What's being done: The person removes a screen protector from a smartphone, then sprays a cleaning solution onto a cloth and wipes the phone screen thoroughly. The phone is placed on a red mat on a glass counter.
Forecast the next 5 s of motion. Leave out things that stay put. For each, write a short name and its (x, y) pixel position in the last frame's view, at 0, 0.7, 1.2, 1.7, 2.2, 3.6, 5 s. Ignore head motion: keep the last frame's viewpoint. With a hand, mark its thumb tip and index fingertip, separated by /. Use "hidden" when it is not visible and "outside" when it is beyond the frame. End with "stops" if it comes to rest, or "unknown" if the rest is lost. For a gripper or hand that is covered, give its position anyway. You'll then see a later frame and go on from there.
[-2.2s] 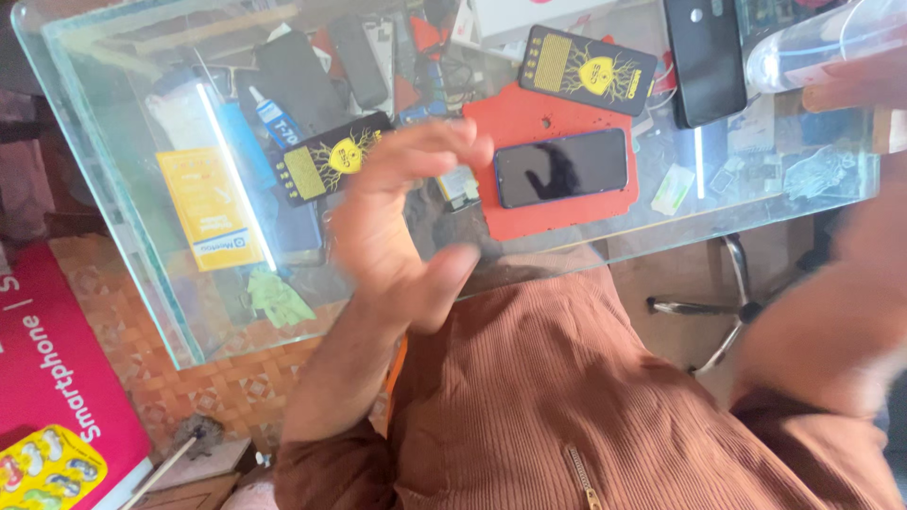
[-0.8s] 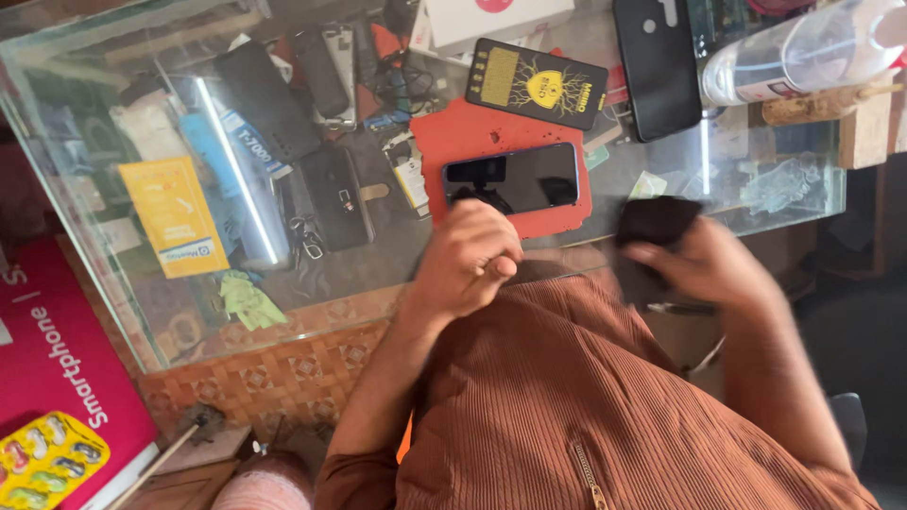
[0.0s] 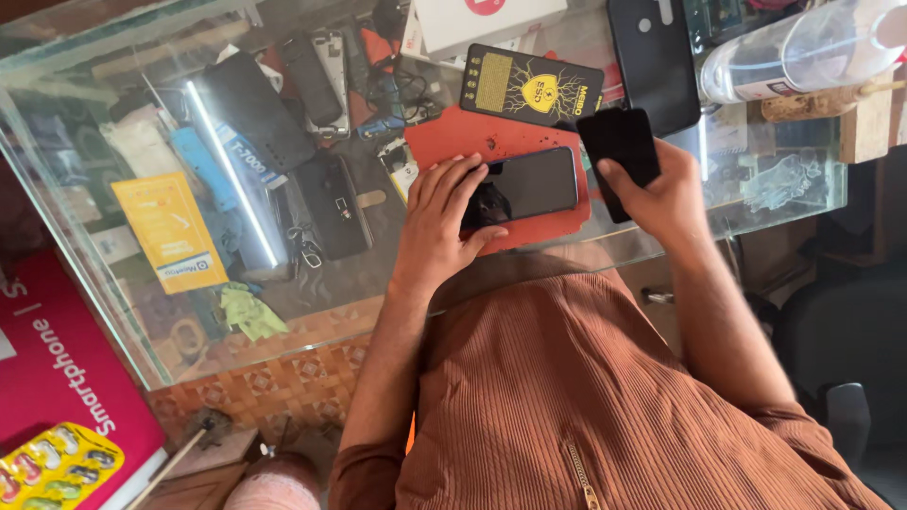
blue smartphone: (513, 187) (513, 187) (513, 188) (527, 179) (511, 208) (518, 208) (527, 210)
thin black card with yellow print: (622, 162) (604, 146) (603, 143) (660, 141) (638, 159) (602, 157) (601, 154)
cracked clear screen protector: (513, 187) (513, 187) (513, 188) (527, 179) (511, 208) (518, 208) (527, 210)
left hand: (507, 230)/(480, 168) (508, 229)/(484, 174) (521, 232)/(491, 158) (542, 212)/(487, 171) (521, 204)/(512, 170) (537, 207)/(514, 182) (541, 210)/(523, 179)
right hand: (604, 163)/(610, 151) (581, 147)/(587, 146) (583, 145)/(589, 143) (621, 142)/(628, 137) (589, 163)/(597, 157) (568, 157)/(570, 150) (569, 151)/(569, 142)

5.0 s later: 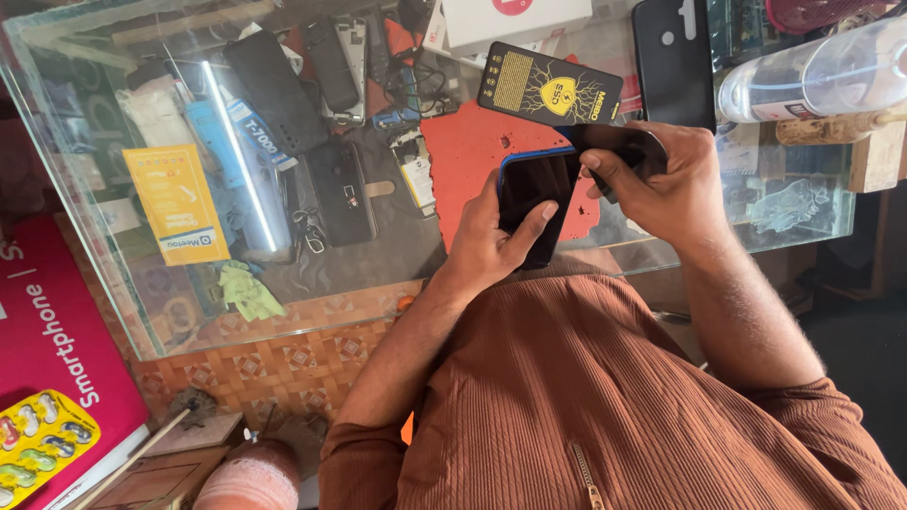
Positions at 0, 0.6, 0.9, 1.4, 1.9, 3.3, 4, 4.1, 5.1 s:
blue smartphone: (536, 207) (536, 211) (535, 215) (527, 211) (531, 208) (531, 213) (493, 186) (471, 171) (512, 209)
thin black card with yellow print: (615, 156) (626, 152) (655, 145) (615, 163) (610, 159) (608, 158) (678, 114) (662, 141) (612, 151)
cracked clear screen protector: (536, 207) (536, 211) (535, 215) (527, 211) (531, 208) (531, 213) (493, 186) (471, 171) (512, 209)
left hand: (550, 208)/(535, 176) (550, 209)/(539, 177) (549, 210)/(541, 178) (542, 205)/(532, 173) (546, 204)/(530, 173) (547, 210)/(535, 177) (486, 169)/(486, 151) (459, 162)/(449, 141) (520, 206)/(511, 168)
right hand: (583, 151)/(584, 142) (588, 150)/(589, 145) (613, 146)/(614, 138) (589, 156)/(586, 156) (585, 153)/(585, 145) (579, 152)/(577, 143) (635, 113)/(636, 115) (627, 140)/(630, 128) (575, 152)/(573, 144)

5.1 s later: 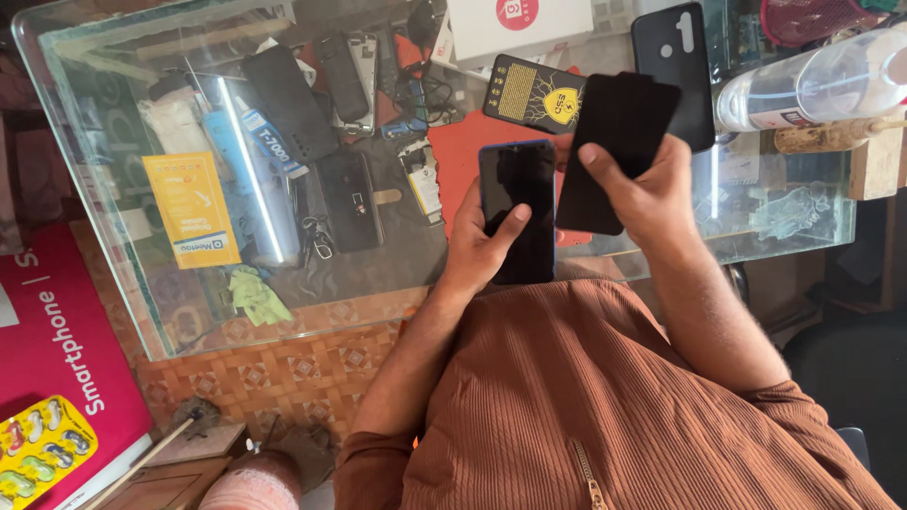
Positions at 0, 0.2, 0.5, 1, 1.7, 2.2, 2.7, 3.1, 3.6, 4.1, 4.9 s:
blue smartphone: (517, 211) (516, 211) (526, 215) (531, 217) (530, 219) (532, 230) (540, 219) (541, 225) (540, 228) (539, 224) (533, 212)
thin black card with yellow print: (615, 153) (613, 158) (612, 158) (608, 160) (603, 169) (618, 169) (609, 177) (616, 176) (615, 173) (611, 180) (616, 162)
cracked clear screen protector: (517, 211) (516, 211) (526, 215) (531, 217) (530, 219) (532, 230) (540, 219) (541, 225) (540, 228) (539, 224) (533, 212)
left hand: (525, 207)/(516, 171) (523, 208)/(518, 175) (534, 215)/(527, 180) (540, 223)/(526, 188) (541, 226)/(530, 192) (542, 229)/(539, 192) (548, 229)/(537, 200) (549, 234)/(541, 202) (548, 232)/(544, 202) (549, 230)/(541, 198) (539, 216)/(537, 185)
right hand: (579, 154)/(577, 147) (584, 161)/(589, 158) (581, 161)/(584, 162) (579, 164)/(578, 156) (572, 163)/(571, 156) (581, 165)/(583, 151) (594, 166)/(591, 160) (594, 168)/(584, 160) (595, 170)/(592, 165) (594, 170)/(594, 164) (585, 160)/(586, 157)

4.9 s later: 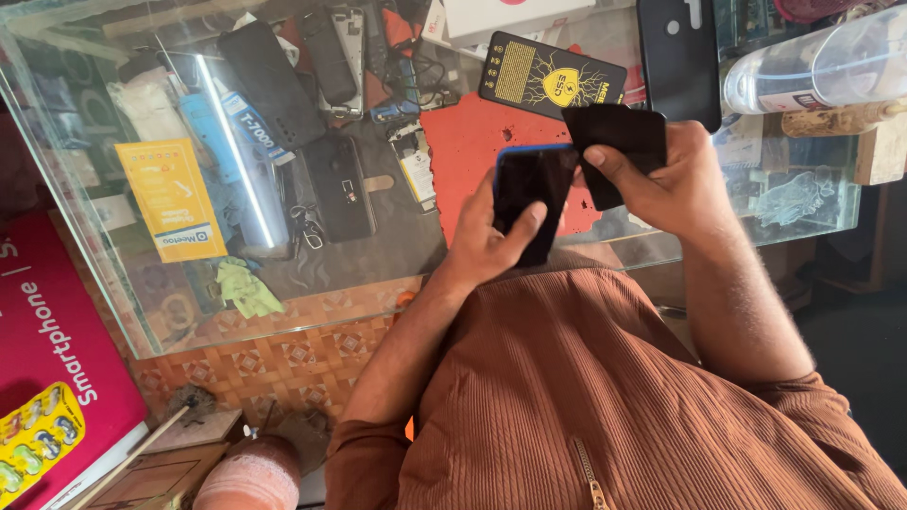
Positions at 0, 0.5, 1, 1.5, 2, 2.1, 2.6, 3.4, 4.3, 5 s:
blue smartphone: (530, 204) (509, 190) (509, 193) (508, 194) (507, 196) (507, 196) (510, 195) stops
thin black card with yellow print: (616, 152) (583, 138) (576, 136) (577, 139) (576, 144) (575, 145) (585, 143) (587, 149) (571, 145) (577, 159)
cracked clear screen protector: (530, 204) (509, 190) (509, 193) (508, 194) (507, 196) (507, 196) (510, 195) stops
left hand: (537, 209)/(534, 176) (533, 164)/(534, 135) (535, 161)/(530, 138) (534, 164)/(529, 142) (534, 165)/(527, 144) (534, 165)/(527, 146) (508, 163)/(499, 125) (515, 164)/(510, 127) (519, 167)/(520, 133) (514, 162)/(511, 129)
right hand: (585, 150)/(586, 146) (559, 141)/(565, 131) (557, 138)/(562, 129) (555, 142)/(565, 132) (552, 147)/(563, 134) (550, 148)/(560, 135) (566, 143)/(570, 114) (563, 142)/(572, 127) (552, 139)/(557, 123) (560, 141)/(564, 137)

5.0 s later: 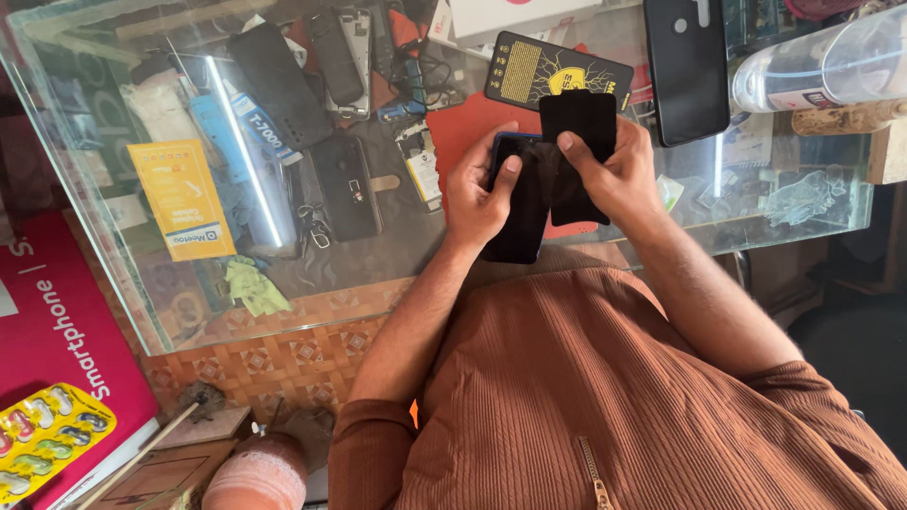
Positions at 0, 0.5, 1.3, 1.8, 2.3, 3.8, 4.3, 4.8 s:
blue smartphone: (519, 197) (522, 204) (523, 216) (512, 153) (508, 157) (511, 154) (509, 149) (509, 144)
thin black card with yellow print: (580, 156) (583, 161) (570, 162) (550, 142) (533, 141) (518, 149) (519, 147) (519, 139)
cracked clear screen protector: (519, 197) (522, 204) (523, 216) (512, 162) (508, 164) (511, 159) (509, 155) (509, 150)
left hand: (516, 159)/(513, 126) (526, 164)/(523, 129) (531, 179)/(534, 170) (503, 168)/(478, 131) (457, 159)/(452, 145) (461, 164)/(458, 154) (459, 163)/(457, 161) (459, 157)/(455, 146)
right hand: (562, 138)/(566, 135) (554, 142)/(558, 127) (532, 153)/(535, 132) (575, 161)/(584, 131) (563, 151)/(568, 141) (562, 157)/(565, 146) (556, 155)/(562, 146) (554, 154)/(556, 139)

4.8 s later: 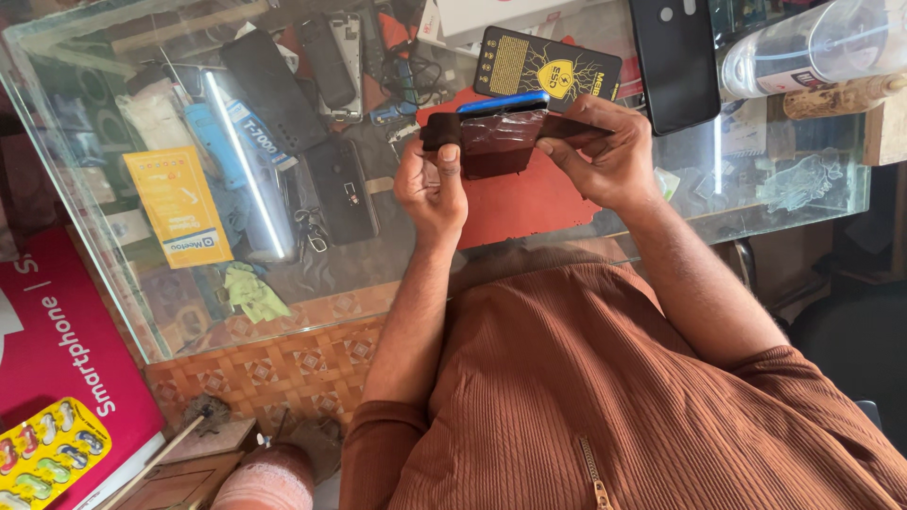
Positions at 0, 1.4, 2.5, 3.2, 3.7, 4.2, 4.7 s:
blue smartphone: (500, 136) (500, 129) (477, 112) (486, 116) (490, 115) (481, 109) (467, 94)
thin black card with yellow print: (510, 130) (504, 134) (483, 130) (481, 139) (474, 143) (468, 150) (461, 160)
cracked clear screen protector: (500, 142) (500, 134) (475, 117) (484, 120) (483, 121) (471, 118) (426, 114)
left hand: (451, 151)/(447, 140) (452, 158)/(451, 163) (416, 128)/(433, 134) (411, 126)/(428, 131) (415, 125)/(431, 120) (411, 126)/(427, 127) (401, 139)/(420, 126)
right hand: (545, 144)/(547, 129) (540, 137)/(544, 130) (504, 166)/(499, 150) (494, 193)/(493, 182) (495, 197)/(499, 224) (486, 206)/(495, 235) (473, 216)/(486, 245)

